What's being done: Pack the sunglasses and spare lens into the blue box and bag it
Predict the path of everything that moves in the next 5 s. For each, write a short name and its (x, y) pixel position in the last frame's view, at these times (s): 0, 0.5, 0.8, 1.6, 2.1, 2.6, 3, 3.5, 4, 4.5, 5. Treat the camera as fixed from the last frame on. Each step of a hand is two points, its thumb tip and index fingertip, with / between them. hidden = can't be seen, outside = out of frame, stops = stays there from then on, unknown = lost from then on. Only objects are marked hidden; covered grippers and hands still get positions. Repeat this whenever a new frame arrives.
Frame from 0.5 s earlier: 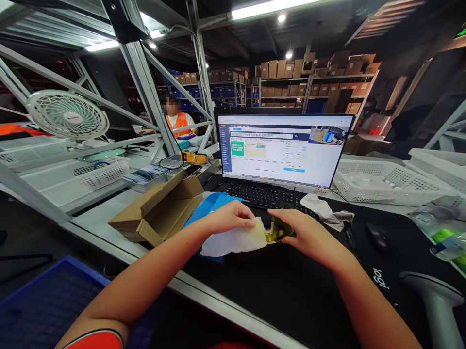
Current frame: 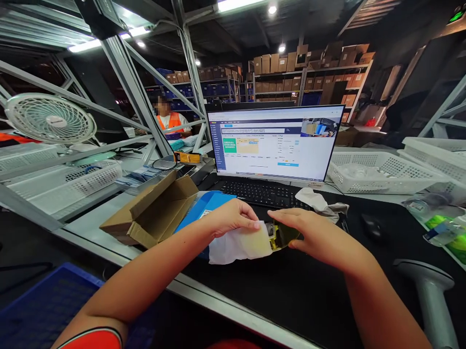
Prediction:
yellow spare lens: (271, 237) (275, 234) (274, 239) (275, 236) (273, 238) (273, 239) (273, 239) (266, 206) (266, 202) (265, 204) (260, 204)
white lens sleeve: (240, 245) (246, 243) (248, 245) (251, 243) (250, 244) (248, 246) (248, 247) (249, 227) (259, 231) (256, 229) (260, 239)
left hand: (266, 229)/(257, 226) (271, 219)/(261, 222) (273, 228)/(263, 228) (271, 221)/(260, 224) (270, 224)/(263, 226) (271, 227)/(266, 231) (271, 228)/(267, 231) (265, 196)/(260, 204) (262, 193)/(258, 199) (260, 195)/(257, 202) (259, 203)/(265, 210)
right hand: (295, 242)/(267, 214) (293, 243)/(273, 216) (292, 247)/(270, 220) (293, 247)/(268, 218) (291, 248)/(266, 220) (291, 248)/(267, 220) (291, 248)/(266, 221) (292, 213)/(291, 189) (278, 216)/(278, 220) (278, 219)/(281, 219) (274, 215)/(277, 220)

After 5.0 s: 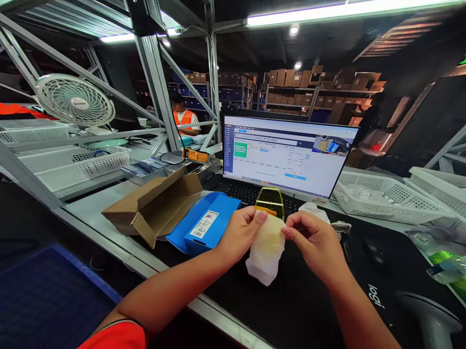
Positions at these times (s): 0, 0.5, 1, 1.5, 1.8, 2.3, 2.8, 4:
yellow spare lens: (270, 212) (268, 215) (281, 238) (287, 241) (292, 242) (284, 245) (271, 240) (272, 232)
white lens sleeve: (267, 248) (267, 258) (259, 262) (271, 264) (271, 259) (265, 259) (257, 255) (267, 237)
left hand: (272, 212)/(273, 219) (278, 244)/(275, 221) (268, 271)/(289, 231) (273, 275)/(288, 242) (259, 237)/(271, 232) (267, 233)/(261, 235) (265, 223)/(259, 228) (267, 209)/(262, 215)
right hand: (283, 226)/(286, 232) (288, 228)/(291, 233) (330, 251)/(300, 194) (306, 254)/(287, 212) (308, 256)/(293, 212) (295, 266)/(287, 221) (280, 246)/(270, 220) (286, 236)/(286, 229)

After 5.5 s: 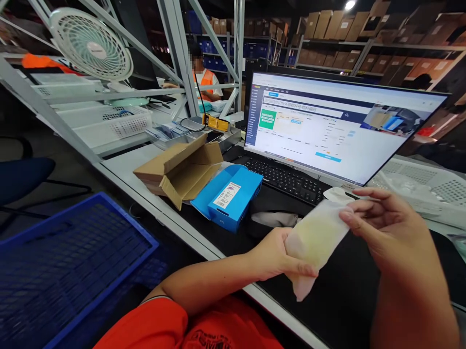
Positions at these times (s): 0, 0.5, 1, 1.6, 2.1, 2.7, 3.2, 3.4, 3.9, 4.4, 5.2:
white lens sleeve: (315, 242) (280, 263) (308, 189) (265, 225) (263, 239) (264, 237) (269, 229) (273, 224) (282, 229) (280, 218) hidden
black zippered glasses case: (271, 225) (271, 225) (277, 219) (266, 234) (257, 230) (258, 230) (265, 231) (270, 230) (287, 237) (293, 224) (294, 232)
left hand: (325, 280)/(316, 254) (290, 291)/(289, 261) (261, 241)/(265, 235) (262, 255)/(266, 245) (257, 259)/(262, 252) (255, 256)/(260, 244) (259, 252)/(260, 237) (260, 249)/(262, 234) (270, 249)/(276, 205) (267, 234)/(272, 203) (276, 247)/(280, 213)
right hand: (339, 210)/(349, 194) (297, 272)/(273, 229) (307, 214)/(315, 197) (276, 235)/(279, 236) (282, 243)/(278, 254) (280, 235)/(266, 220) (285, 260)/(280, 228) (283, 267)/(277, 225) (292, 268)/(280, 235) (333, 244)/(313, 220) (332, 252)/(309, 233)

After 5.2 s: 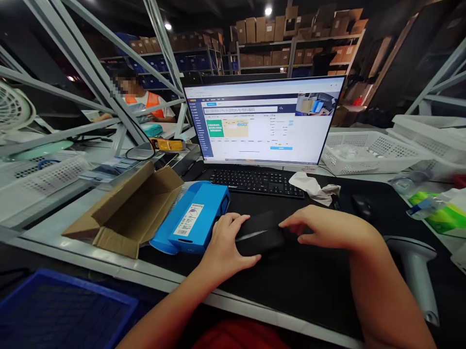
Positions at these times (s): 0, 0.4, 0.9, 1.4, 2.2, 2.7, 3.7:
black zippered glasses case: (259, 236) (252, 231) (257, 232) (262, 245) (256, 250) (254, 251) (243, 245)
left hand: (255, 254)/(250, 218) (248, 249)/(242, 216) (253, 252)/(245, 216) (271, 269)/(262, 225) (235, 284)/(229, 268) (247, 270)/(246, 274) (246, 252)/(250, 226)
right hand: (303, 238)/(281, 227) (299, 239)/(275, 225) (298, 240)/(274, 226) (273, 274)/(250, 210) (284, 255)/(258, 230) (280, 261)/(254, 234) (250, 234)/(243, 229)

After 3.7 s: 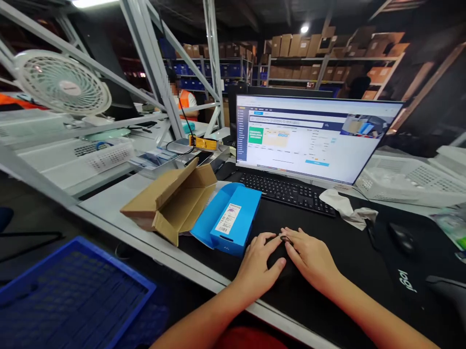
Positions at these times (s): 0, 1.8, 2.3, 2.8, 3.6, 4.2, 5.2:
black zippered glasses case: (278, 252) (347, 248) (314, 241) (381, 276) (329, 260) (296, 249) hidden
blue sunglasses box: (229, 218) (229, 218) (230, 222) (265, 232) (317, 227) (310, 248) (288, 270)
left hand: (282, 260)/(285, 235) (202, 267)/(200, 253) (211, 235)/(210, 232) (208, 220)/(216, 210) (264, 198)/(266, 206) (268, 227)/(272, 209) (251, 284)/(255, 254)
right hand: (287, 242)/(277, 236) (372, 240)/(362, 219) (337, 233)/(324, 224) (415, 268)/(401, 253) unknown

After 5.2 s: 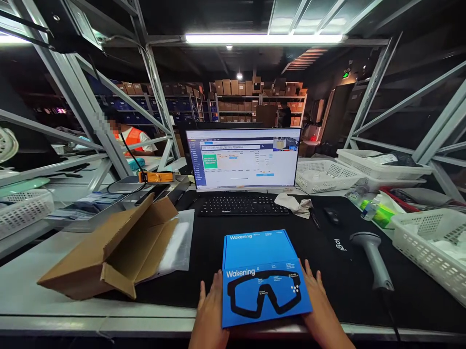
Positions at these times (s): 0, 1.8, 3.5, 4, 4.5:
blue sunglasses box: (262, 276) (235, 238) (206, 255) stops
gray barcode scanner: (371, 255) (350, 252) hidden hidden (209, 282)
translucent plastic bag with white contents: (175, 244) (175, 244) (137, 250) (160, 261) (154, 291)
left hand: (231, 308)/(229, 274) (219, 254)/(239, 251) (145, 248)/(153, 239) (159, 268)/(176, 253) (177, 284)/(181, 268)
right hand: (290, 288)/(286, 267) (340, 254)/(347, 269) unknown

